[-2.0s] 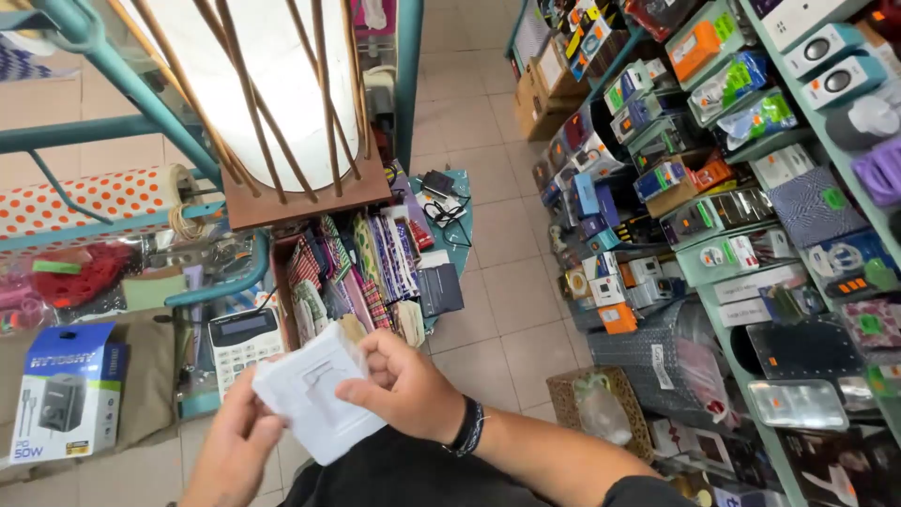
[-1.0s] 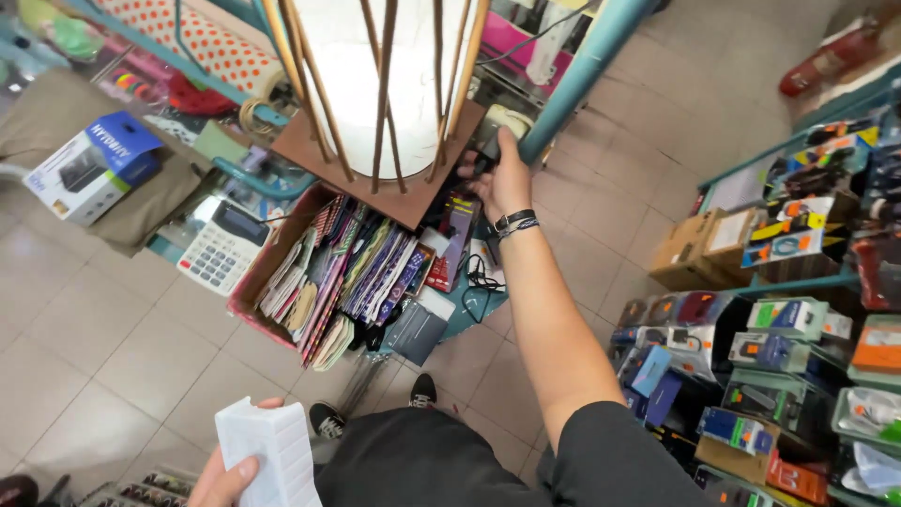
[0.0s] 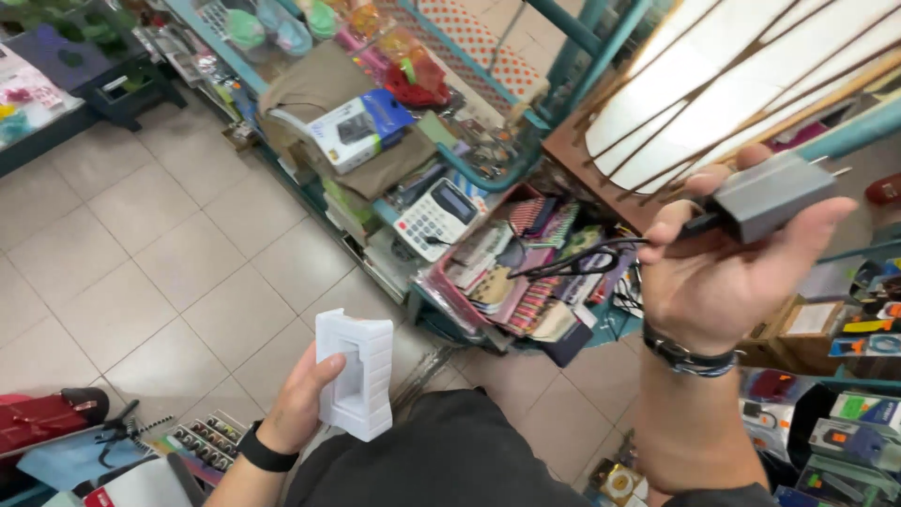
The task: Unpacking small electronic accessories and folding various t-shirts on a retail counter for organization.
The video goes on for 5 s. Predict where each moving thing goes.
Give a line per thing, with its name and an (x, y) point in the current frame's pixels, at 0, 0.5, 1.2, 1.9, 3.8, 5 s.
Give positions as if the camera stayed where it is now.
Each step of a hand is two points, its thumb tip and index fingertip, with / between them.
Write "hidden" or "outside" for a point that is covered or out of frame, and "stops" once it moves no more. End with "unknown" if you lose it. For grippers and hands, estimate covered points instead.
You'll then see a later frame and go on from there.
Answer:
white plastic packaging tray: (355, 373) (105, 362) (155, 222) (7, 152) hidden hidden
dark gray charger with black cable: (771, 196) (128, 130) (174, 167) outside hidden hidden
blue and white charger box: (360, 130) (360, 130) (367, 127) (382, 93) hidden hidden
left hand: (338, 355)/(348, 316) (77, 278)/(172, 292) (180, 193)/(214, 184) outside/(21, 97) unknown
right hand: (831, 218)/(733, 154) (80, 124)/(135, 113) (276, 116)/(311, 113) (328, 70)/(343, 64) unknown

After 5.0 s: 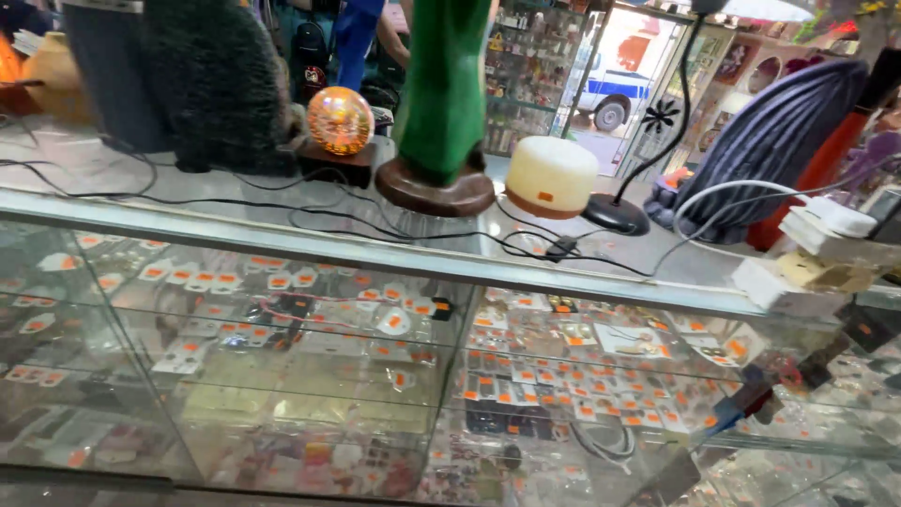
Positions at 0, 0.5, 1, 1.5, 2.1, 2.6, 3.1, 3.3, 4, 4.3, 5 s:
white plastic packaging tray: hidden hidden outside outside outside outside outside outside (36, 148) (117, 145) (220, 127)
dark gray charger with black cable: hidden hidden outside outside outside outside outside outside (75, 139) (154, 137) (247, 125)
blue and white charger box: hidden hidden outside outside outside outside outside outside (66, 183) (146, 175) (234, 148)

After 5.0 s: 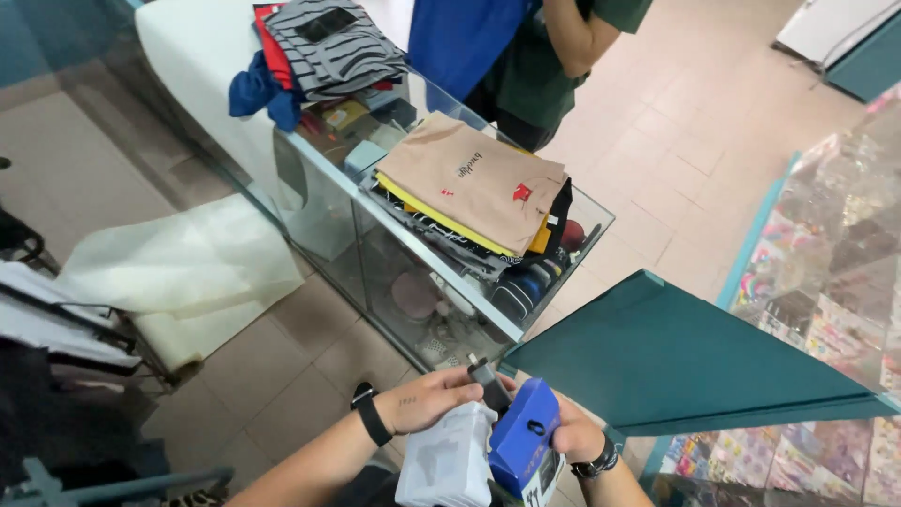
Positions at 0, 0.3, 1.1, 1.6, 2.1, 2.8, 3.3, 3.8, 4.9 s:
white plastic packaging tray: (446, 456) (428, 337) (354, 159) (359, 132) stops
dark gray charger with black cable: (487, 382) (490, 301) (493, 256) (440, 182) (385, 224) (349, 222) (285, 267) (303, 245) (232, 165)
blue and white charger box: (528, 448) (517, 375) (504, 323) (423, 247) (375, 299) (385, 366) (425, 343) (350, 299) (345, 114)
left hand: (484, 384)/(512, 381) (467, 276)/(478, 304) (342, 132)/(353, 153) (351, 128)/(343, 116) (369, 233)/(390, 247) (358, 240)/(378, 246) (292, 220)/(330, 269) (296, 250)/(324, 264) (235, 164)/(248, 176)
right hand: (552, 429)/(499, 373) (537, 355)/(516, 332) (520, 295)/(511, 287) (439, 205)/(428, 220) (403, 266)/(383, 246) (410, 334)/(386, 311) (460, 306)/(410, 301) (365, 257)/(349, 254) (333, 75)/(389, 90)

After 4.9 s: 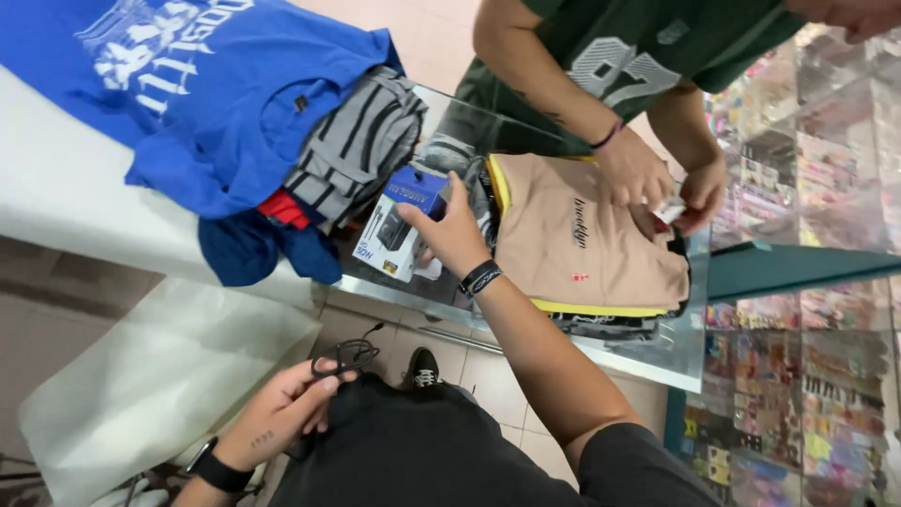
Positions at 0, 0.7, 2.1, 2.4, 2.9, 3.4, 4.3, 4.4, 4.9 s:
dark gray charger with black cable: (324, 380) (351, 387) outside outside (538, 496) (505, 480) outside outside outside
left hand: (332, 380)/(347, 377) (359, 383)/(376, 385) (559, 501)/outside (587, 481)/outside (552, 454)/(538, 482) (502, 460)/(504, 464) (524, 466)/(523, 476) (519, 463)/(524, 470) (543, 506)/(550, 491)
right hand: (402, 208)/(452, 173) (369, 373)/(350, 351) (560, 501)/outside (602, 476)/(566, 491) (552, 483)/(543, 476) (521, 468)/(517, 467) (576, 472)/(566, 478) (584, 477)/(573, 479) (587, 505)/(573, 503)

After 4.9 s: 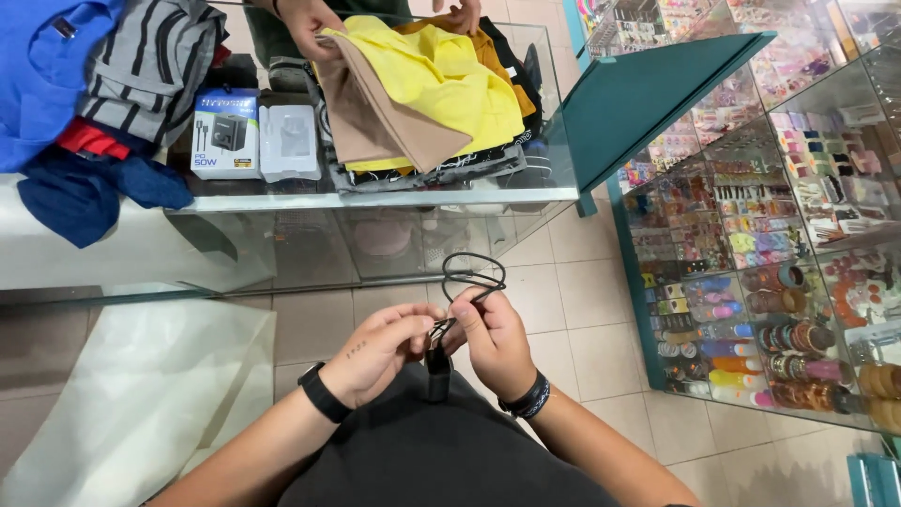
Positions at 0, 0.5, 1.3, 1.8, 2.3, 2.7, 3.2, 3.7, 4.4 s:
dark gray charger with black cable: (438, 377) (434, 369) (419, 380) (422, 372) (428, 374) (434, 373) (440, 376) (441, 382) (463, 377)
left hand: (429, 320)/(439, 311) (439, 324)/(431, 324) (437, 330)/(436, 333) (436, 317)/(444, 321) (444, 316)/(447, 321) (452, 318)/(454, 327) (464, 330)/(460, 339) (462, 334)/(461, 350) (464, 353)/(456, 362)
right hand: (462, 301)/(455, 307) (475, 300)/(463, 310) (452, 339)/(472, 331) (448, 332)/(452, 326) (460, 325)/(466, 321) (458, 328)/(469, 329) (467, 334)/(474, 336) (477, 336)/(484, 339) (509, 361)/(506, 374)

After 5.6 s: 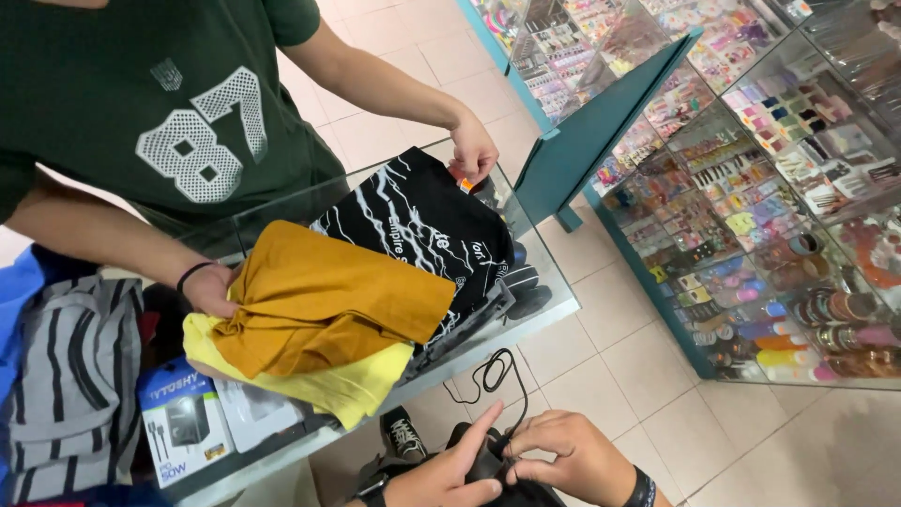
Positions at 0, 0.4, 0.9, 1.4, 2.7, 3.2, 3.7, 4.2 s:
dark gray charger with black cable: (487, 462) (473, 459) (481, 450) (527, 450) outside outside outside outside
left hand: (499, 476)/(496, 398) (477, 481)/(490, 392) (489, 471)/(498, 388) (544, 485)/(528, 386) outside/(519, 464) outside/(479, 475) outside/(477, 483) outside/(471, 497)
right hand: (507, 477)/(502, 458) (497, 480)/(489, 463) (495, 473)/(518, 437) (542, 441)/(572, 433) outside/(534, 497) outside/(504, 504) outside outside

